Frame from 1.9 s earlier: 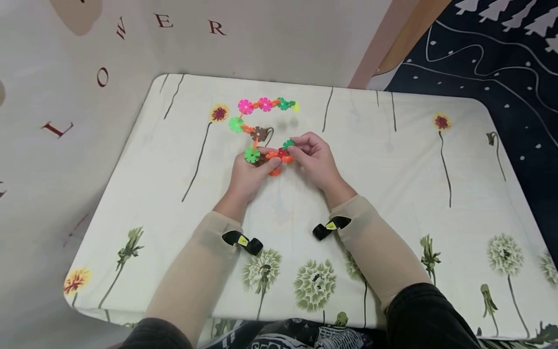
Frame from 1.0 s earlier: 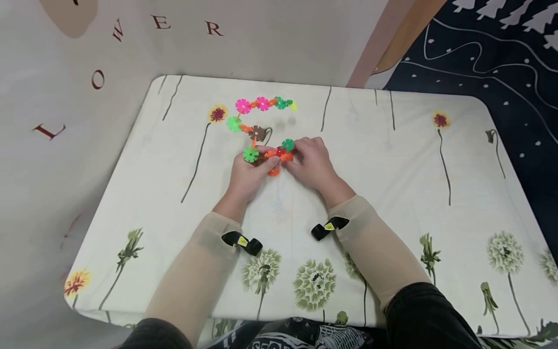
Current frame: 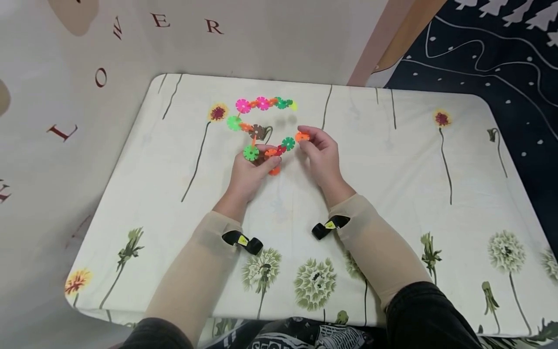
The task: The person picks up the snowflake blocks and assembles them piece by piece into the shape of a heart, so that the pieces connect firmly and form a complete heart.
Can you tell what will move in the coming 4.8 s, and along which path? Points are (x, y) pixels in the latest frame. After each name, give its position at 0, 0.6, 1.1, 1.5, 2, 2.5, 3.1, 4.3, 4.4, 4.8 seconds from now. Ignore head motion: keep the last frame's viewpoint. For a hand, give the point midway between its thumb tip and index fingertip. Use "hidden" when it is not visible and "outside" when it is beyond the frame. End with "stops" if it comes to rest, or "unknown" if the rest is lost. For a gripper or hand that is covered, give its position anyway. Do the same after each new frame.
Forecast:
right hand: (293, 134) (287, 134) (285, 132) (285, 134) (268, 158) (267, 171) (267, 166) (290, 132) stops

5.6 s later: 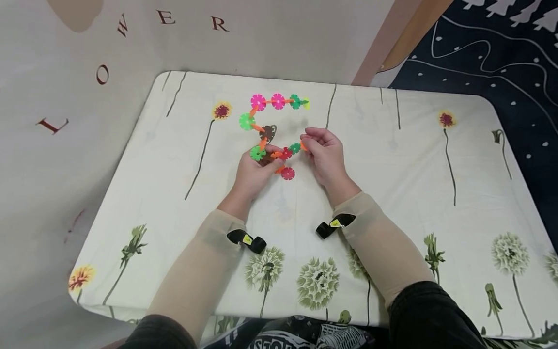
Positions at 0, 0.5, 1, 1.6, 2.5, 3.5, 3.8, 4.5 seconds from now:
multicolored snowflake block assembly: (268, 132) (264, 131) (263, 130) (262, 131) (264, 123) (255, 129) stops
orange snowflake block: (303, 145) (300, 144) (298, 142) (297, 145) (292, 143) (286, 146) stops
orange snowflake block: (280, 170) (280, 170) (280, 170) (280, 170) (280, 170) (280, 170) (279, 168) (297, 138)
left hand: (274, 155) (273, 152) (272, 152) (271, 152) (263, 146) stops
right hand: (296, 132) (294, 131) (294, 130) (292, 138) (288, 136) (274, 159) (269, 168) (291, 135)

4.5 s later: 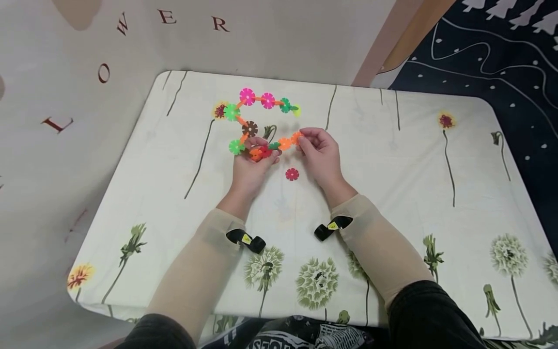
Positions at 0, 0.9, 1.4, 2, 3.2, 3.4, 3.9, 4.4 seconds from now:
red snowflake block: (292, 174) (292, 174) (292, 174) (291, 172) (304, 138) (304, 137) (300, 139) (301, 141)
right hand: (291, 135) (287, 138) (289, 138) (281, 170) (300, 131) (298, 131) (294, 135) (294, 135)

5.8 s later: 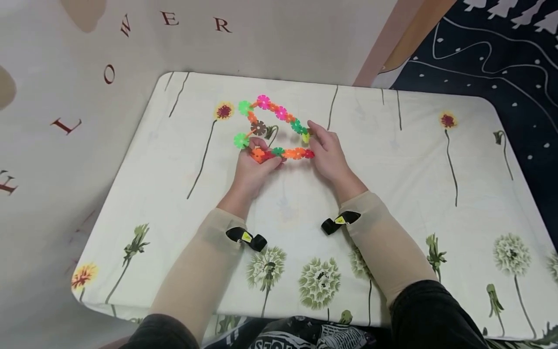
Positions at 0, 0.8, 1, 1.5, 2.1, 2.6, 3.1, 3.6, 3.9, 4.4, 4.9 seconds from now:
multicolored snowflake block assembly: (266, 128) (260, 126) (261, 125) (261, 125) (261, 124) (259, 120) (260, 121) (264, 123) (276, 130) (292, 145) (294, 150)
orange snowflake block: (289, 153) (275, 146) (275, 146) (274, 146) (274, 146) (266, 143) (263, 145) (267, 147) (273, 152) (283, 159) hidden
orange snowflake block: (300, 153) (286, 146) (284, 146) (283, 146) (283, 146) (277, 146) (273, 148) (276, 151) (281, 157) (289, 168) (287, 166)
red snowflake block: (309, 154) (296, 146) (296, 146) (294, 146) (295, 146) (286, 150) (282, 155) (284, 158) (288, 167) (291, 177) (288, 175)
left hand: (266, 153) (253, 144) (251, 143) (251, 143) (252, 143) (260, 142) (267, 146) (268, 147) (273, 152) (278, 159) (273, 154)
right hand: (303, 128) (294, 140) (295, 140) (295, 141) (293, 143) (285, 152) (283, 159) (284, 163) (294, 153) (308, 139) (309, 147)

